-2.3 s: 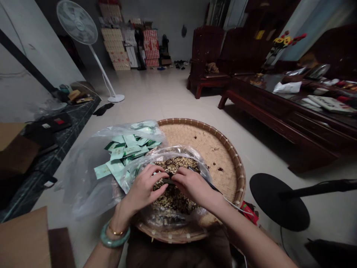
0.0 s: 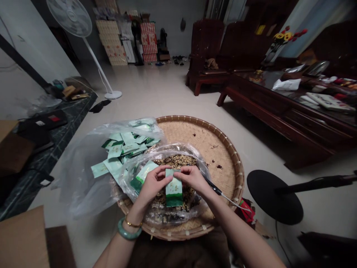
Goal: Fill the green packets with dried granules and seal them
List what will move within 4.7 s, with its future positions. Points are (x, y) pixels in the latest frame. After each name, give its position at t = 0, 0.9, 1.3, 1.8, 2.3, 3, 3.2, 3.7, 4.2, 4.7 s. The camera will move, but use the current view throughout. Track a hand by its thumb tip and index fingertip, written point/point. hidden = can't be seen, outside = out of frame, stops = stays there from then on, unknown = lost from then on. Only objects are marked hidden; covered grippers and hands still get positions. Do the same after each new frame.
black handheld heat sealer: (213, 187) (213, 187) (213, 187) (213, 187) (213, 187) (201, 176) (198, 177) (186, 177) (190, 177) (187, 175)
left hand: (174, 179)/(172, 170) (170, 186)/(177, 183) (178, 194)/(175, 187) (176, 178)/(175, 184) (181, 185)/(179, 181) (178, 187)/(178, 181) (182, 188)/(181, 183) stops
right hand: (173, 174)/(176, 178) (166, 199)/(168, 194) (176, 179)/(174, 176) (175, 178)/(175, 178) (187, 173)/(185, 167) (200, 184)/(198, 172) (198, 186)/(194, 169) (186, 183)/(182, 176) (190, 185)/(186, 172) (187, 184)/(184, 175)

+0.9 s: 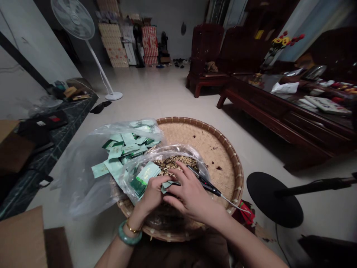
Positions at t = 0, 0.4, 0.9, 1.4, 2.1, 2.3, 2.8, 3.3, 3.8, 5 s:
green packet: (169, 185) (172, 185) (175, 194) (172, 187) (170, 186) (174, 187) (176, 192) stops
black handheld heat sealer: (206, 183) (206, 183) (206, 183) (206, 183) (201, 177) (198, 177) (187, 177) (190, 177) (187, 175) (217, 190)
left hand: (170, 186)/(177, 184) (178, 194)/(175, 188) (176, 179)/(175, 185) (181, 186)/(179, 182) (178, 187)/(178, 181) (182, 189)/(181, 184) (184, 192)/(182, 186) (185, 191)/(182, 187) (183, 190)/(181, 187) (176, 176)/(176, 182)
right hand: (166, 199)/(168, 194) (176, 180)/(174, 177) (175, 179)/(175, 179) (186, 174)/(185, 167) (200, 185)/(198, 173) (198, 186)/(194, 170) (186, 184)/(182, 177) (190, 185)/(186, 173) (187, 185)/(184, 176) (180, 179)/(180, 184)

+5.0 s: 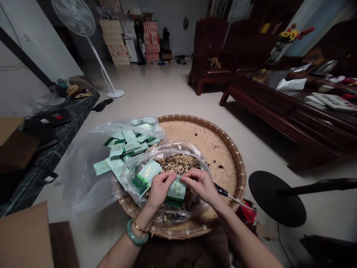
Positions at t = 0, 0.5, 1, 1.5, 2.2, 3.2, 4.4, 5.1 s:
green packet: hidden hidden (152, 170) (153, 172) (173, 192) (182, 179) (172, 182) (165, 180)
left hand: (177, 174)/(177, 180) (164, 170)/(164, 172) (152, 172)/(151, 164) (150, 171)/(152, 168) (173, 178)/(170, 178) (172, 184)/(175, 180) (171, 187)/(173, 174) (163, 185)/(163, 176)
right hand: (181, 178)/(182, 183) (183, 177)/(185, 168) (184, 176)/(183, 174) (182, 178)/(179, 176) (176, 176)/(172, 171) (189, 181)/(189, 184) (176, 182)/(176, 196) (166, 175)/(151, 160)

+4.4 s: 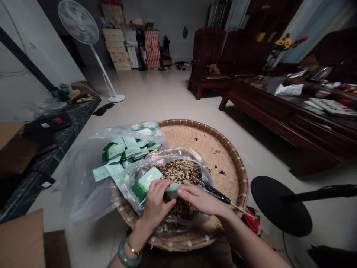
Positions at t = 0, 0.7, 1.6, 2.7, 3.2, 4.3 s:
green packet: (172, 190) (165, 187) (161, 189) (170, 185) (167, 186) (163, 188)
left hand: (172, 195)/(174, 181) (164, 192)/(164, 183) (162, 193)/(159, 184) (173, 189)/(167, 179) (172, 191)/(165, 173) (165, 192)/(161, 173)
right hand: (177, 190)/(178, 204) (166, 181)/(151, 166) (171, 183)/(166, 176) (194, 158)/(182, 160) (185, 166)/(168, 163) (169, 166)/(162, 162)

